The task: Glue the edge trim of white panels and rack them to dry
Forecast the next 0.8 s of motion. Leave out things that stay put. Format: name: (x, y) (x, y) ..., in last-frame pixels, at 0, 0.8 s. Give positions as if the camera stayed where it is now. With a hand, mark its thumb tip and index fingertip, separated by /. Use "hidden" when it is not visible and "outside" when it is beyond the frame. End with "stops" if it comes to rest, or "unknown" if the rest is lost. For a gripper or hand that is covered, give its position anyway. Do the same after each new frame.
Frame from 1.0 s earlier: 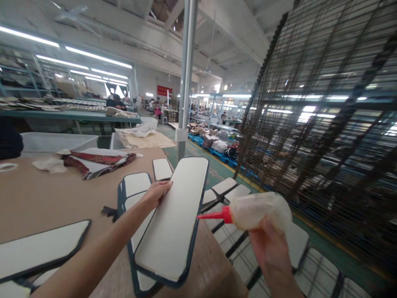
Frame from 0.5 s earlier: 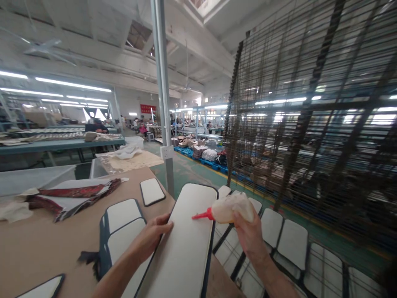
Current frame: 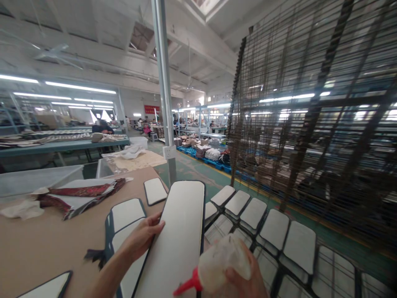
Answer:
glue squeeze bottle with red nozzle: (220, 267) (227, 205)
right hand: (230, 266)/(229, 235) (230, 207)/(237, 198)

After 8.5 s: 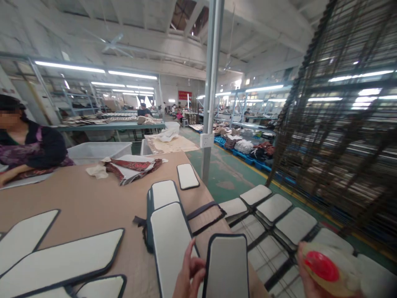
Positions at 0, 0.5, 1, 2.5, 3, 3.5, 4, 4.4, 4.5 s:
glue squeeze bottle with red nozzle: hidden (384, 274) outside outside outside outside outside outside outside
long white panel with dark trim: (227, 272) hidden hidden outside outside outside outside outside outside

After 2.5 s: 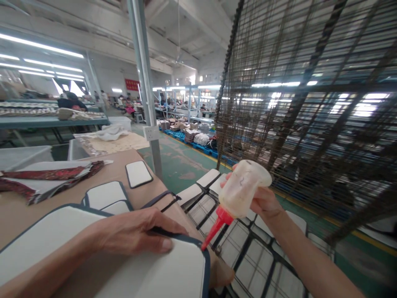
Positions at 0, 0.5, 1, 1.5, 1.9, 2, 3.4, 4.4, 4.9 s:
glue squeeze bottle with red nozzle: (241, 190) (241, 194) (242, 189) (242, 192) (246, 197) (247, 200) (250, 203) (238, 187) (232, 189)
long white panel with dark trim: (143, 277) (134, 263) (144, 259) (145, 263) (142, 265) (141, 267) (134, 250) (149, 238) (155, 233)
left hand: (177, 249)/(194, 254) (164, 230)/(175, 212) (168, 222)/(162, 233) (169, 221)/(163, 231) (171, 216)/(166, 228) (170, 216)/(165, 227) (161, 199)/(158, 208) unknown
right hand: (252, 191)/(237, 168) (251, 192)/(242, 170) (250, 192)/(244, 170) (249, 192)/(246, 179) (255, 199)/(244, 171) (256, 201)/(243, 173) (257, 206)/(252, 180) (244, 186)/(246, 175) (237, 189)/(240, 176)

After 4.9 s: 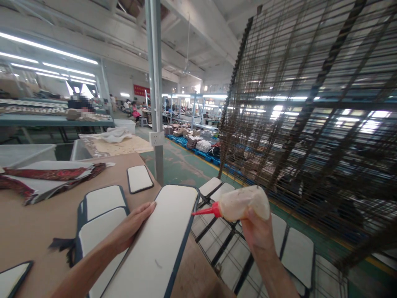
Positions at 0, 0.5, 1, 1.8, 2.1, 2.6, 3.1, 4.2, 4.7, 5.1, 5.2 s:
glue squeeze bottle with red nozzle: (241, 204) (238, 211) (236, 217) (240, 227) (242, 232) (241, 238) (242, 239) (222, 240) (197, 234) (209, 225) (215, 222)
long white panel with dark trim: (155, 248) (153, 256) (151, 252) (155, 247) (156, 243) (154, 235) (152, 229) (159, 202) (171, 203) (183, 204) (190, 201)
left hand: (160, 204)/(159, 212) (160, 203)/(161, 207) (160, 196)/(163, 200) (162, 184)/(165, 189) (162, 181)/(165, 187) (155, 180)/(160, 185) (148, 180)/(154, 183) (130, 181)/(133, 183) unknown
right hand: (247, 205)/(249, 191) (244, 212)/(246, 190) (243, 219)/(242, 201) (248, 231)/(244, 199) (249, 235)/(243, 198) (249, 241)/(241, 204) (248, 242)/(243, 209) (227, 246)/(239, 224) (211, 229)/(203, 224) (220, 222)/(213, 218) (225, 222)/(218, 218)

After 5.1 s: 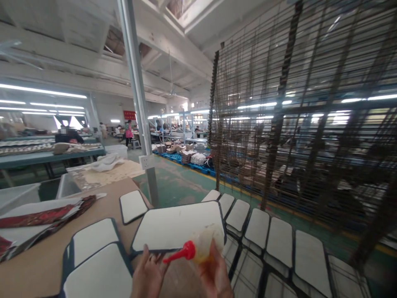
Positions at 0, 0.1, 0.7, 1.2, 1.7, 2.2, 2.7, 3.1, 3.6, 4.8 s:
glue squeeze bottle with red nozzle: (205, 245) (210, 240) (208, 262) (250, 211) (244, 220) (249, 233) (250, 239) (251, 239) (253, 240) (238, 245)
long white panel with dark trim: (179, 227) (186, 222) (168, 252) (144, 279) outside outside outside outside outside (149, 288)
left hand: (154, 245)/(162, 241) (158, 261)/(164, 258) (181, 218)/(183, 212) (161, 236)/(165, 234) (148, 243)/(154, 239) (147, 246)/(158, 244) (141, 250)/(154, 244) (138, 246)/(154, 240) (139, 244)/(154, 236) (160, 236)/(166, 232)
right hand: (214, 240)/(208, 236) (220, 238)/(214, 235) (219, 256)/(208, 251) (258, 210)/(253, 197) (251, 222)/(244, 197) (257, 238)/(246, 206) (258, 245)/(245, 207) (258, 243)/(249, 209) (258, 242)/(260, 219) (244, 244)/(247, 223)

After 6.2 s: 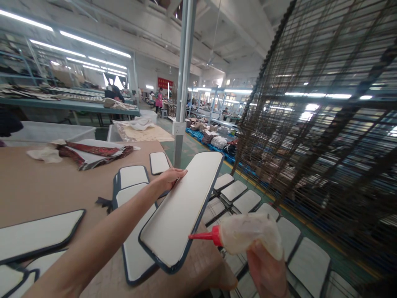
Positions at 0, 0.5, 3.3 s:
glue squeeze bottle with red nozzle: (247, 234) (238, 240) (232, 211)
long white panel with dark trim: (184, 208) (180, 199) (187, 213)
left hand: (192, 172)/(190, 175) (186, 167)/(184, 170) (193, 187)/(194, 179)
right hand: (253, 236)/(259, 216) (251, 238)/(251, 219) (235, 210)/(243, 201)

